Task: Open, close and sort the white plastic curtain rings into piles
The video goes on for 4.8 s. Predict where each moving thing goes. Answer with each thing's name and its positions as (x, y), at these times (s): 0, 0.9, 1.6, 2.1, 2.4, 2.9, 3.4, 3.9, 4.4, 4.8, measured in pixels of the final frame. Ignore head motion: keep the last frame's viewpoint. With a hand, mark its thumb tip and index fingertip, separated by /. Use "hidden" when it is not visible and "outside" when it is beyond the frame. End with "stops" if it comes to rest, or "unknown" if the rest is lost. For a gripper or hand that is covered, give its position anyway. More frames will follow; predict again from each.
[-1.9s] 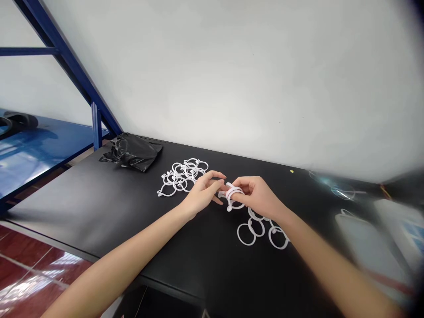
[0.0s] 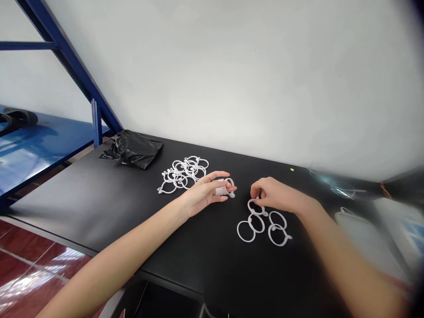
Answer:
stack of white curtain rings: (225, 187) (225, 188) (224, 185) (224, 185) (225, 180) (240, 205) (239, 205) (240, 204) (240, 206) (240, 201)
white curtain ring: (256, 207) (247, 198) (231, 186) (230, 184) hidden hidden hidden hidden hidden hidden
left hand: (229, 182)/(229, 176) (225, 174)/(233, 176) (218, 166)/(230, 172) (225, 173)/(232, 175) (235, 198)/(245, 193) (242, 231)/(262, 232) (240, 235)/(260, 243) (246, 228)/(262, 242) (244, 215)/(262, 208) (241, 209)/(251, 198)
right hand: (257, 203)/(256, 204) (248, 192)/(248, 191) (245, 194)/(245, 195) (245, 193)/(249, 198) (236, 192)/(224, 196) (228, 203)/(218, 186) (227, 198)/(221, 185) (228, 206)/(216, 181) (241, 202)/(217, 182) (238, 194)/(222, 180)

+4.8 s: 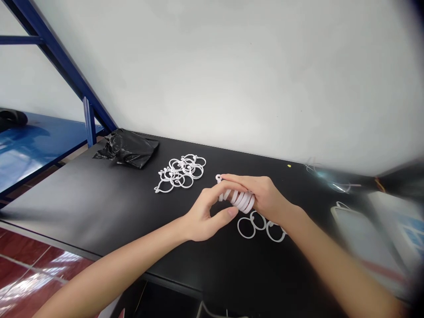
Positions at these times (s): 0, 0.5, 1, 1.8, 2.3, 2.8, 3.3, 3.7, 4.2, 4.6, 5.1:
stack of white curtain rings: (237, 198) (240, 213) (237, 205) (228, 217) (219, 207) (218, 212) (219, 214) (216, 202) (215, 193) (213, 189) (216, 192)
left hand: (239, 206)/(249, 195) (238, 218)/(249, 240) (235, 210)/(252, 221) (244, 224)/(241, 243) (236, 213)/(239, 220) (232, 225)/(224, 231) (236, 225)/(225, 231) (235, 204)/(235, 214) (228, 197)/(225, 202) (222, 194)/(226, 187) (221, 192)/(233, 177)
right hand: (235, 191)/(219, 177) (229, 207)/(208, 190) (231, 201)/(219, 193) (229, 212)/(214, 209) (240, 202)/(227, 168) (212, 201)/(201, 198) (206, 203)/(202, 202) (224, 196)/(211, 182) (228, 180)/(231, 178) (221, 187)/(220, 202) (224, 186)/(223, 205)

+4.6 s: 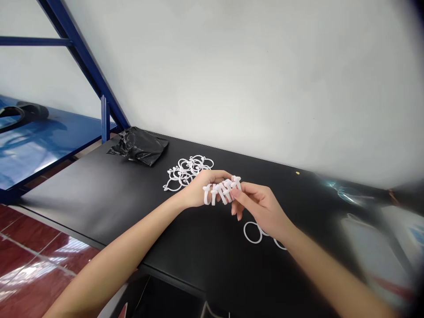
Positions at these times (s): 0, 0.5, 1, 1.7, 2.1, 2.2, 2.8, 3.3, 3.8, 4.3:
stack of white curtain rings: (222, 191) (225, 194) (224, 200) (224, 194) (228, 190) (228, 189) (237, 187) (236, 185) (241, 181) (248, 175)
left hand: (231, 196)/(235, 190) (230, 195)/(242, 180) (228, 204)/(235, 201) (237, 202)/(242, 184) (231, 195)/(230, 197) (227, 195)/(229, 195) (221, 198)/(221, 199) (224, 197)/(218, 200) (233, 178)/(232, 193) (230, 187)/(240, 178)
right hand: (232, 190)/(229, 205) (235, 188)/(232, 207) (234, 194)/(244, 220) (220, 206)/(225, 209) (229, 192)/(225, 204) (230, 190)/(229, 207) (237, 189)/(239, 208) (236, 185)/(240, 207) (240, 180)/(239, 201) (247, 175)/(239, 193)

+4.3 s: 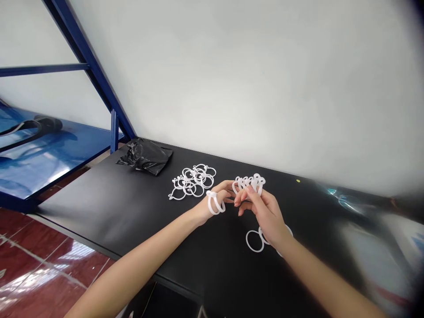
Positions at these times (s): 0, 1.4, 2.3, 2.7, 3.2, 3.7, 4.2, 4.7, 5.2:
stack of white curtain rings: (248, 185) (243, 195) (246, 199) (259, 175) (208, 174) (203, 176) hidden hidden hidden
four white curtain rings: (262, 238) (262, 238) (262, 238) (262, 238) (262, 238) (262, 238) (262, 238) (271, 237) (249, 220)
left hand: (232, 196)/(241, 188) (230, 196)/(224, 206) (231, 196)/(225, 211) (242, 211)/(227, 214) (234, 208)/(229, 209) (229, 200)/(224, 202) (223, 190)/(222, 186) (255, 240)/(255, 230) (228, 210)/(229, 214)
right hand: (247, 186)/(240, 203) (232, 193)/(233, 214) (234, 201)/(236, 222) (250, 169)/(246, 184) (200, 186)/(217, 181) (206, 170)/(211, 177) (246, 176)/(242, 178) (283, 240)/(278, 227) (260, 227)/(262, 219)

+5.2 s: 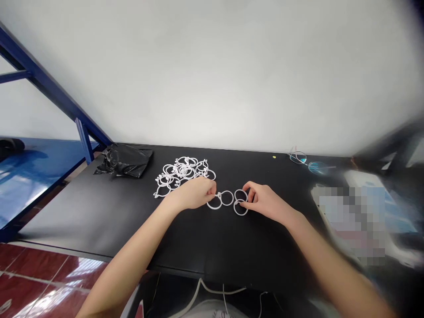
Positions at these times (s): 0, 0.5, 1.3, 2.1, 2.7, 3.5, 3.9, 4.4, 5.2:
left hand: (211, 195)/(212, 199) (224, 194)/(221, 194) (217, 191)/(219, 195) (231, 184)/(235, 187) (238, 199)/(243, 181) (238, 197)/(241, 180) (238, 197)/(236, 176) (235, 203)/(242, 181) (230, 203)/(242, 193)
right hand: (242, 204)/(243, 197) (240, 189)/(239, 191) (244, 191)/(244, 194) (243, 193)/(235, 190) (234, 197)/(227, 193) (239, 204)/(228, 189) (238, 208)/(227, 186) (234, 215)/(232, 204) (232, 204)/(230, 211)

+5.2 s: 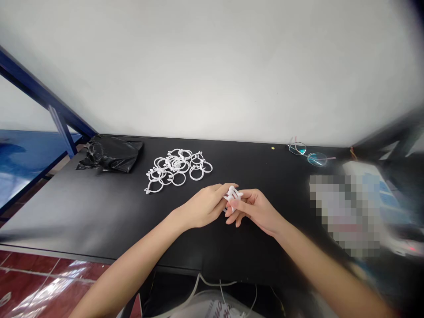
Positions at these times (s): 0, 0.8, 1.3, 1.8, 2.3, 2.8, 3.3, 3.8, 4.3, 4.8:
large pile of white curtain rings: (178, 169) (178, 169) (178, 169) (176, 167) (183, 169) (216, 186) (219, 188) stops
four white curtain rings: (233, 196) (230, 201) (235, 194) (228, 183) (223, 181) (237, 179) hidden hidden hidden hidden
white curtain ring: hidden hidden hidden hidden hidden (217, 206) (217, 206) (217, 206) (218, 216) (232, 183)
left hand: (227, 199)/(240, 188) (230, 201)/(231, 208) (235, 196)/(239, 196) (155, 158)/(161, 157) (184, 149)/(190, 149) (224, 156)/(232, 157) (211, 182)/(221, 167) (210, 165)/(214, 167) (203, 161)/(206, 163) (222, 184)/(221, 167)
right hand: (229, 201)/(228, 208) (232, 205)/(229, 227) (240, 196)/(234, 216) (225, 193)/(223, 186) (230, 182)/(229, 175) (230, 188)/(235, 166) (225, 194)/(222, 176) (232, 184)/(229, 185) (216, 232)/(220, 224) (236, 197)/(234, 199)

